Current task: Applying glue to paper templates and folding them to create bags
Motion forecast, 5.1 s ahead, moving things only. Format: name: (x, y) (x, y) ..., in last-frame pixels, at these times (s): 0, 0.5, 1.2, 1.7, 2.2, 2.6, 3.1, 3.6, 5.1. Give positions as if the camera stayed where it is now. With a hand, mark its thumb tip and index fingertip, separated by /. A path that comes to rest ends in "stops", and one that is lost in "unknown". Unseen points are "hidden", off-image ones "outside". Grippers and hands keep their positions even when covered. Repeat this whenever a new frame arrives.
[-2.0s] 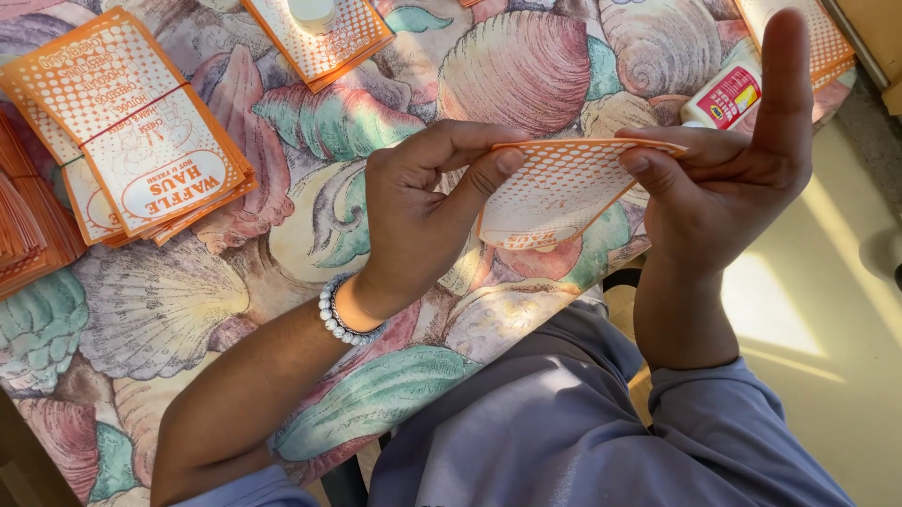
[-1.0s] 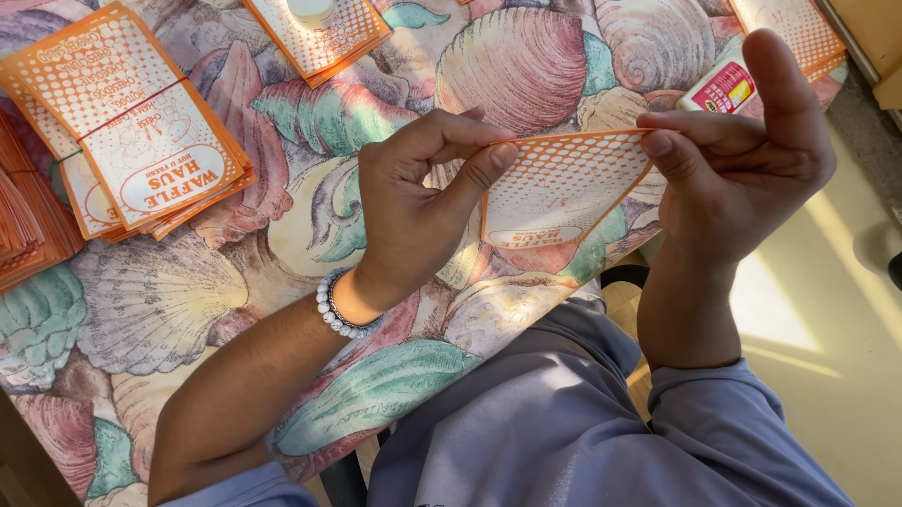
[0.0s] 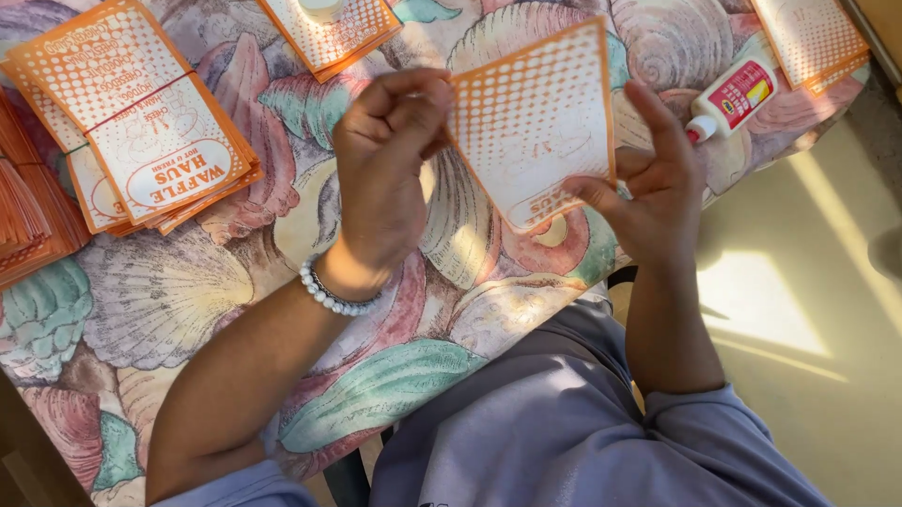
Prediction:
folded orange and white paper bag: (536, 127) (558, 178) (558, 167) (561, 175) (563, 176) (542, 175) (525, 175) (533, 179) (624, 207)
left hand: (442, 97)/(441, 85) (500, 134)/(487, 138) (493, 129)/(486, 130) (493, 133)/(485, 137) (492, 142)/(484, 148) (511, 232)/(513, 186) (507, 234)/(496, 176) (490, 224)/(471, 170) (613, 312)/(576, 275)
right hand: (566, 179)/(632, 93) (607, 196)/(693, 79) (652, 142)/(774, 72) (661, 136)/(776, 67) (659, 119)/(675, 110) (576, 98)/(560, 96) (520, 157)/(504, 149) (569, 130)/(549, 117) (651, 243)/(726, 192)

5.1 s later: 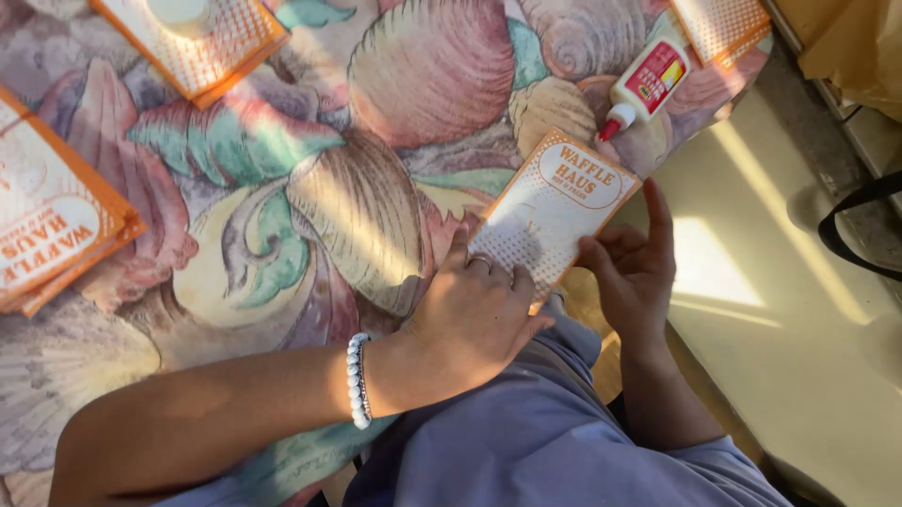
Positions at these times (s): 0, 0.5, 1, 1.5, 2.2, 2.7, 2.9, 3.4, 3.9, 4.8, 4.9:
folded orange and white paper bag: (552, 211) (701, 12) outside outside outside outside outside outside outside (486, 0) (489, 2)
small stack of finished paper bags: (722, 25) (723, 3) outside outside outside outside (686, 2) outside (383, 26) (410, 27) (413, 28)
left hand: (553, 323)/(513, 288) (504, 174)/(491, 172) (499, 165)/(479, 167) (498, 154)/(481, 159) (497, 158)/(487, 158) (495, 159)/(487, 159) (496, 159)/(487, 161) (497, 103)/(492, 64) (388, 90)/(372, 87) (348, 64)/(328, 35) (378, 69)/(353, 52)
right hand: (585, 242)/(650, 183) outside (704, 20)/outside (688, 16)/outside outside outside outside outside (407, 53)/outside (470, 44)/outside (468, 45)/outside

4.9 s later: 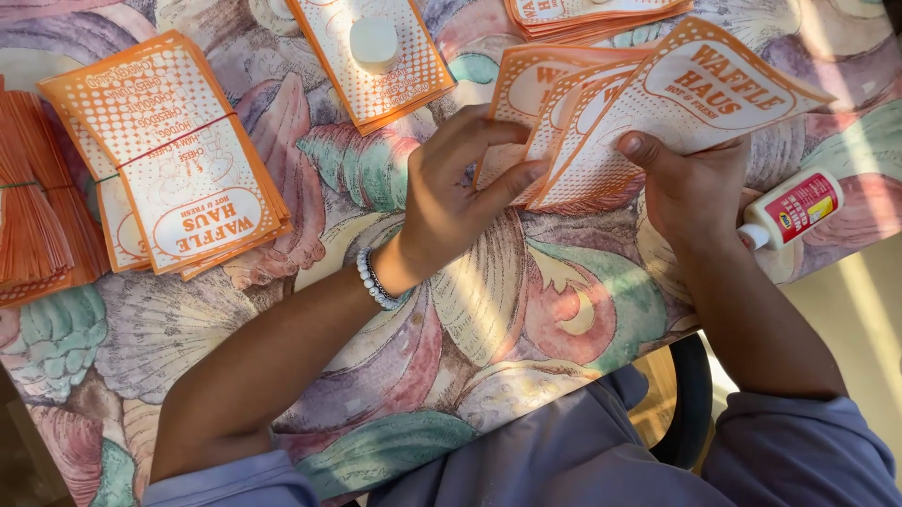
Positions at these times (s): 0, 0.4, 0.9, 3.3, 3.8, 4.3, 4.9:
folded orange and white paper bag: (662, 115) (679, 109) (652, 105) outside outside outside hidden
small stack of finished paper bags: (578, 120) (580, 109) (576, 101) outside outside outside hidden
left hand: (543, 163)/(525, 141) (527, 156)/(515, 152) (525, 153)/(507, 151) outside outside (346, 64)/(355, 47) (334, 94)/(298, 116)
right hand: (621, 140)/(678, 80) (645, 125)/(690, 68) (612, 134)/(628, 116) unknown

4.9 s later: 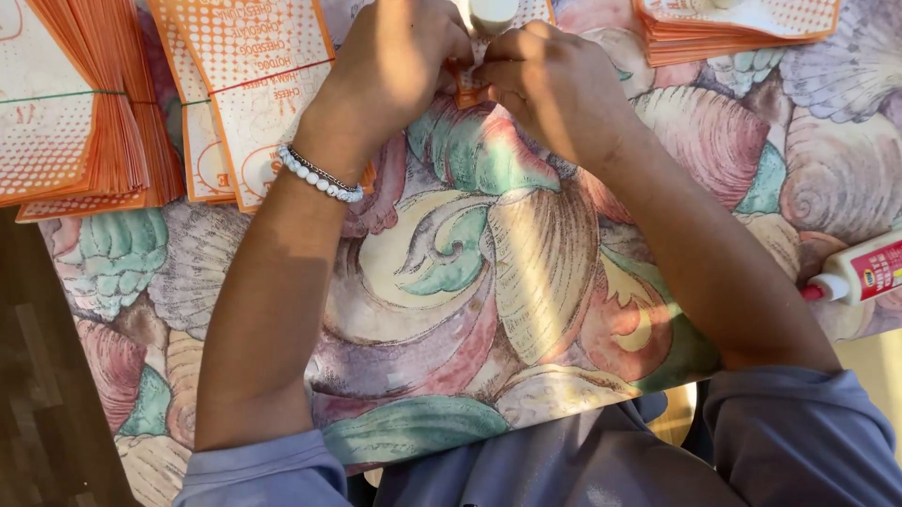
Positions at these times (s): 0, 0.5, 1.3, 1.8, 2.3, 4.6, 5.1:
left hand: (458, 50)/(419, 66) (439, 84)/(452, 71) (451, 67)/(446, 75) (447, 69)/(449, 49) (446, 80)/(446, 59) unknown
right hand: (489, 92)/(475, 75) (489, 80)/(487, 76) (487, 73)/(491, 67) stops

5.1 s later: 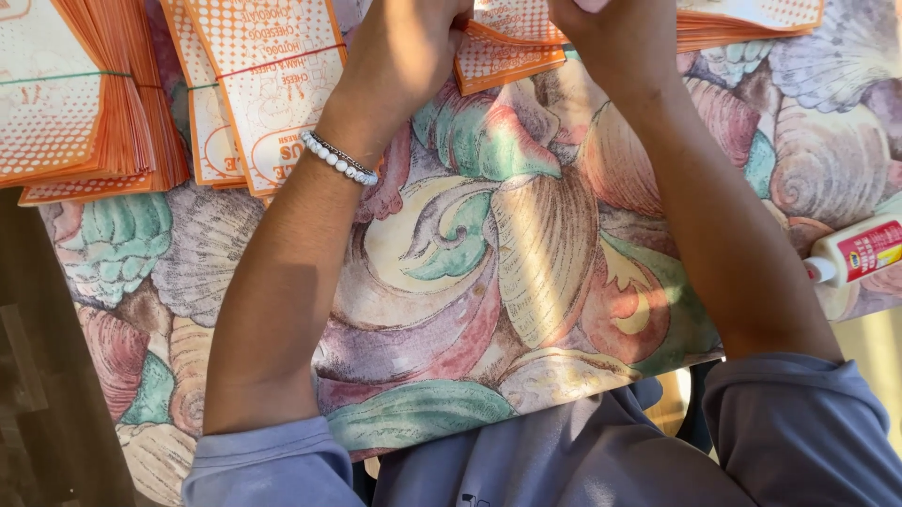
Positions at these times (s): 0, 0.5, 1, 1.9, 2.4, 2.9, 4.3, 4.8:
bunch of orange and white paper templates: (510, 23) (603, 73) (711, 131) (695, 143) (701, 131) (704, 143) (666, 138) (674, 140)
single orange and white paper template: hidden hidden hidden hidden hidden hidden (709, 152) (737, 167)
left hand: (446, 38)/(443, 31) outside (684, 189)/(664, 93) (662, 151)/(598, 179) (667, 154)/(634, 169) (675, 170)/(666, 142) (672, 234)/(688, 206) (688, 221)/(753, 162)

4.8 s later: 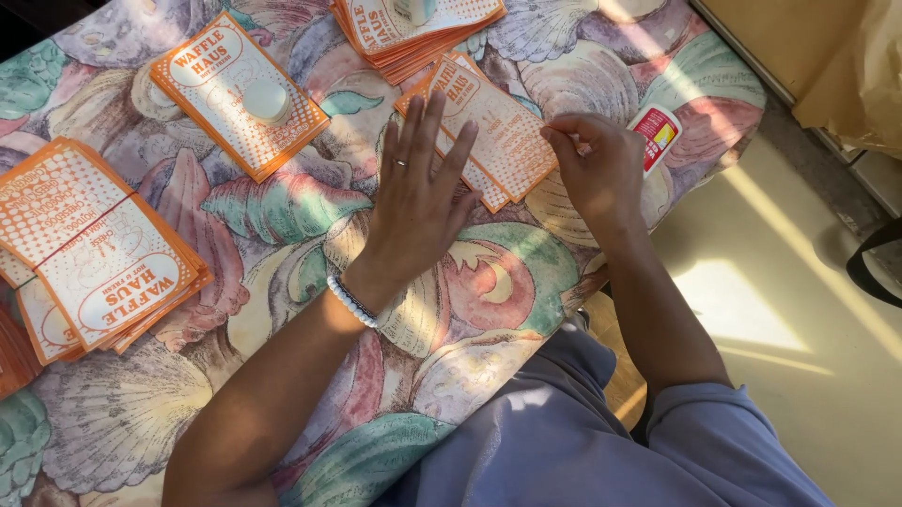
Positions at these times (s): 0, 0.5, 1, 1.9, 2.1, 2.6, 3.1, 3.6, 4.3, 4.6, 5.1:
white glue bottle with red tip: (653, 137) (653, 137) (653, 137) (644, 139) (667, 137) (539, 223) (556, 239) (578, 215) (543, 255) (592, 199) (593, 205)
bunch of orange and white paper templates: (465, 130) (424, 95) (424, 95) (424, 95) (424, 95) hidden hidden hidden hidden hidden hidden
single orange and white paper template: (486, 130) (480, 160) (475, 155) (483, 161) (477, 161) (480, 166) stops
left hand: (481, 187)/(475, 123) (449, 124)/(459, 131) (399, 214)/(401, 209) (449, 241)/(497, 181) (453, 259)/(496, 181) stops
right hand: (547, 128)/(548, 127) (530, 172)/(535, 157) (570, 139)/(564, 141) (614, 147)/(688, 96) (642, 151)/(656, 153) (489, 223)/(514, 212) (516, 239)/(557, 193) (543, 207)/(600, 204) (498, 249)/(565, 197) (560, 186)/(617, 190) (560, 195)/(620, 202)

